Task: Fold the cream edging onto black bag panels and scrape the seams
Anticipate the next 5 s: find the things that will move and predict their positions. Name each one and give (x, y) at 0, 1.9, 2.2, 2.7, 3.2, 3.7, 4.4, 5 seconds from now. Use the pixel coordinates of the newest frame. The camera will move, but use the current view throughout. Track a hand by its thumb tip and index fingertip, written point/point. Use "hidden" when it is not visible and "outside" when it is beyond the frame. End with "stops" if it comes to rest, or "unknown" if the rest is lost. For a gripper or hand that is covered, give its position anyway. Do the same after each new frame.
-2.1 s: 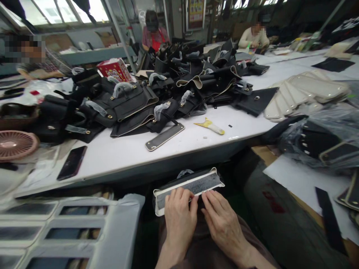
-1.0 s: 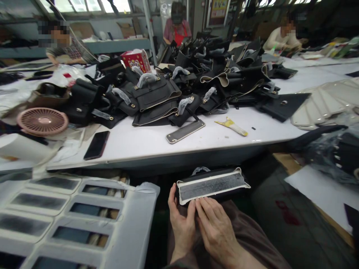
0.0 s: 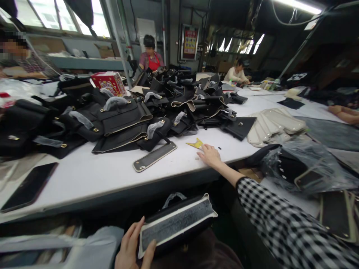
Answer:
yellow notched scraper: (201, 146) hidden (261, 246) (232, 245) (218, 240) (204, 236) (239, 247) (222, 217)

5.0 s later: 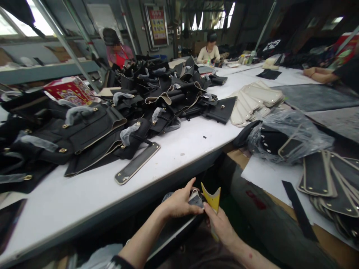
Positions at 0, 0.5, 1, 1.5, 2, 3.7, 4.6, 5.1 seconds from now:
black bag with cream-edged base: (174, 230) (176, 227) (176, 229) (180, 227) (179, 225) (179, 223) (175, 221) (167, 229)
yellow notched scraper: (213, 208) (213, 203) (213, 198) (213, 194) (203, 185) (209, 198) (168, 209) (131, 231)
left hand: (202, 210)/(195, 179) (193, 192)/(193, 205) (192, 193)/(189, 206) (192, 194)/(189, 182) (191, 194)/(194, 186) (191, 196)/(193, 198) (131, 234)/(143, 226) (117, 259)/(129, 239)

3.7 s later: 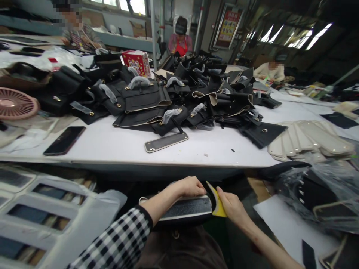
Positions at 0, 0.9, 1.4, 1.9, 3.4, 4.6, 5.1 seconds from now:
black bag with cream-edged base: (178, 210) (178, 207) (171, 208) hidden (179, 206) stops
yellow notched scraper: (219, 205) (179, 193) (144, 192) (144, 194) (162, 196) hidden (127, 241)
left hand: (205, 194)/(204, 197) (149, 193)/(156, 193) (139, 203)/(147, 195) unknown
right hand: (217, 189)/(218, 205) (167, 184)/(179, 187) (125, 190)/(143, 187) (122, 199)/(141, 190) (145, 189)/(159, 193) unknown

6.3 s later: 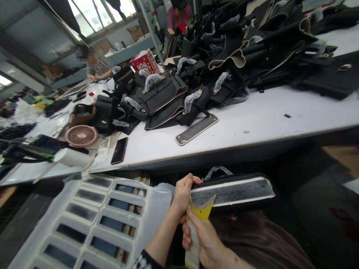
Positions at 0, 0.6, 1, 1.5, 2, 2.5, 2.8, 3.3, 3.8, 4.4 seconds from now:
black bag with cream-edged base: (231, 193) (238, 192) (238, 193) (233, 194) (234, 194) (231, 195) stops
yellow notched scraper: (196, 224) (206, 224) (209, 223) (261, 136) (259, 120) (264, 124) stops
left hand: (191, 173)/(201, 184) (207, 173)/(203, 178) (209, 171)/(203, 169) (180, 186)/(185, 178) (188, 199)/(187, 186) (187, 201)/(187, 188) (186, 200)/(187, 188) (186, 194)/(188, 184) (188, 196)/(190, 184) (189, 197)/(191, 185)
right hand: (188, 205)/(183, 221) (205, 206)/(192, 228) (206, 211)/(197, 230) (262, 137)/(258, 146) (260, 125)/(260, 117) (189, 185)/(194, 191) (190, 188)/(197, 195) (189, 187)/(193, 194) (191, 187)/(194, 192) (201, 179)/(204, 185)

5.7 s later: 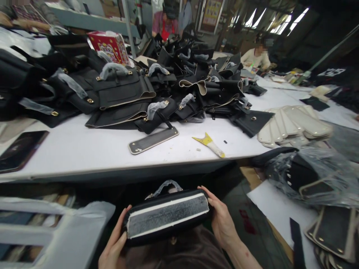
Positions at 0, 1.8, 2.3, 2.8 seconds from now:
black bag with cream-edged base: (167, 216) (162, 190) stops
studded black base panel: (154, 140) (158, 161) (158, 195) (171, 258)
left hand: (126, 223)/(126, 208) (115, 198)/(108, 172) (112, 222)/(117, 211) outside
right hand: (208, 196)/(201, 186) (170, 166)/(157, 155) unknown

